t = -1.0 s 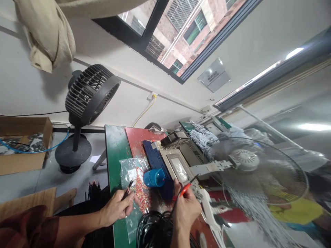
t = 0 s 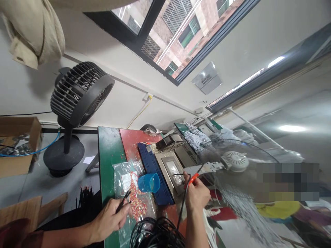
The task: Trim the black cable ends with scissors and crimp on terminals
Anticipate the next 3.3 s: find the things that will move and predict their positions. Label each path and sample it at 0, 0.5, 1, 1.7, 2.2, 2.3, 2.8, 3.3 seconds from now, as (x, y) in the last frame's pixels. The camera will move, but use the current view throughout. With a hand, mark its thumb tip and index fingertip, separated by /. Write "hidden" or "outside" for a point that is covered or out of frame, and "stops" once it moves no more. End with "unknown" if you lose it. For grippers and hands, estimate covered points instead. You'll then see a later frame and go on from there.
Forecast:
red-handled scissors: (194, 177) (195, 178) (193, 177) (192, 176) (194, 176) (194, 177) (195, 178) (201, 185)
black cable: (183, 205) (183, 206) (183, 204) (182, 204) (182, 204) (182, 204) (183, 205) (190, 211)
right hand: (185, 173)/(185, 181) (187, 170)/(186, 180) (186, 169)/(184, 179) (185, 169)/(183, 180) (186, 170)/(185, 179) (186, 170)/(185, 179) (186, 172)/(185, 180) (189, 176)/(190, 186)

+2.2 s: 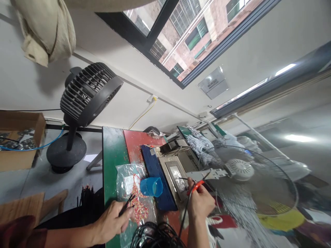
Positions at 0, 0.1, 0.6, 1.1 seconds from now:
red-handled scissors: (199, 183) (198, 184) (199, 185) (206, 193)
black cable: (186, 211) (186, 211) (186, 212) (194, 219)
right hand: (191, 176)/(189, 185) (191, 176)/(189, 185) (191, 178)/(189, 186) (194, 183)/(194, 193)

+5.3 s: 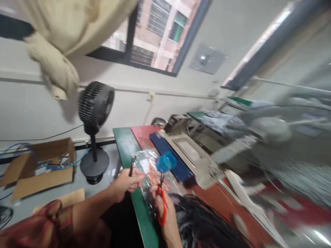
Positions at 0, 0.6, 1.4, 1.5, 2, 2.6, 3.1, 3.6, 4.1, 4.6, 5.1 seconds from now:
red-handled scissors: hidden (149, 200) (153, 200) (154, 200) (164, 202) (163, 202) (162, 202) (162, 203) (161, 205) (160, 206) (162, 203)
small bunch of black cables: (131, 169) (132, 170) (138, 168) (138, 168) (143, 181) (142, 182) (142, 182) stops
black cable: hidden (143, 194) (147, 194) (148, 195) (153, 201) (151, 201) (150, 202) (149, 201) (148, 204) (148, 205) (150, 202)
left hand: (145, 175)/(144, 176) (144, 179)/(143, 180) (149, 177)/(147, 179) (149, 178)/(148, 179) (153, 195)/(152, 195) (153, 194)/(154, 197) (154, 191)/(149, 200) (153, 189)/(147, 199) (152, 193)/(146, 202) (152, 195)/(145, 202) (154, 189)/(147, 198)

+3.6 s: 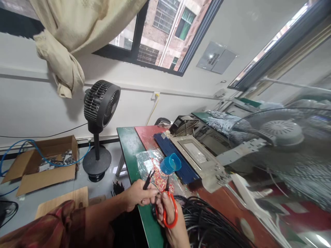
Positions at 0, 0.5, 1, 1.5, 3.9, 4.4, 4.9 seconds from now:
red-handled scissors: (169, 205) (168, 207) (167, 208) (169, 206) (149, 199) (145, 194) (202, 199)
small bunch of black cables: (147, 181) (149, 183) (150, 183) (150, 181) hidden hidden (139, 177)
black cable: (156, 203) (155, 205) (155, 206) (156, 203) (144, 197) (138, 192) (176, 221)
right hand: (162, 191)/(158, 206) (163, 193)/(160, 211) (162, 193)/(160, 212) (164, 192)/(160, 208) (147, 195)/(147, 189) (142, 193)/(146, 191) (188, 182)/(187, 179)

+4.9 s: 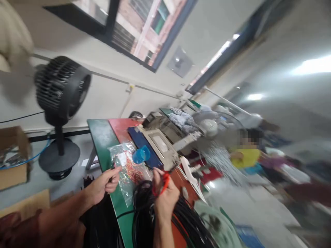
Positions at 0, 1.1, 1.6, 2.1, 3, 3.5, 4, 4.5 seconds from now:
red-handled scissors: (163, 183) (152, 158) (164, 150) (175, 142) (171, 142) stops
small bunch of black cables: (112, 174) (121, 166) stops
black cable: (144, 205) (141, 177) (153, 170) (165, 163) (162, 162) stops
right hand: (155, 172)/(153, 169) (145, 154)/(147, 157) unknown

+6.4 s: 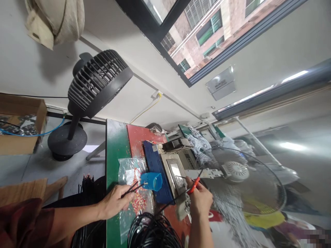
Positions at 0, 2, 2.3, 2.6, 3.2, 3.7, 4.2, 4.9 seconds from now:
red-handled scissors: hidden hidden hidden (147, 229) (138, 223) (135, 222) (147, 226) (146, 228)
small bunch of black cables: (131, 189) (135, 188) (136, 204) (133, 212) (129, 190) (129, 187) (131, 192) (130, 202)
black cable: hidden hidden hidden outside (132, 217) (131, 218) (136, 232) (134, 231)
left hand: (135, 193)/(129, 203) (138, 196)/(132, 195) (145, 217)/(138, 211) (141, 229)/(137, 223) (142, 202)/(137, 196) (136, 200)/(134, 197) (139, 208)/(136, 202) (139, 219)/(133, 212)

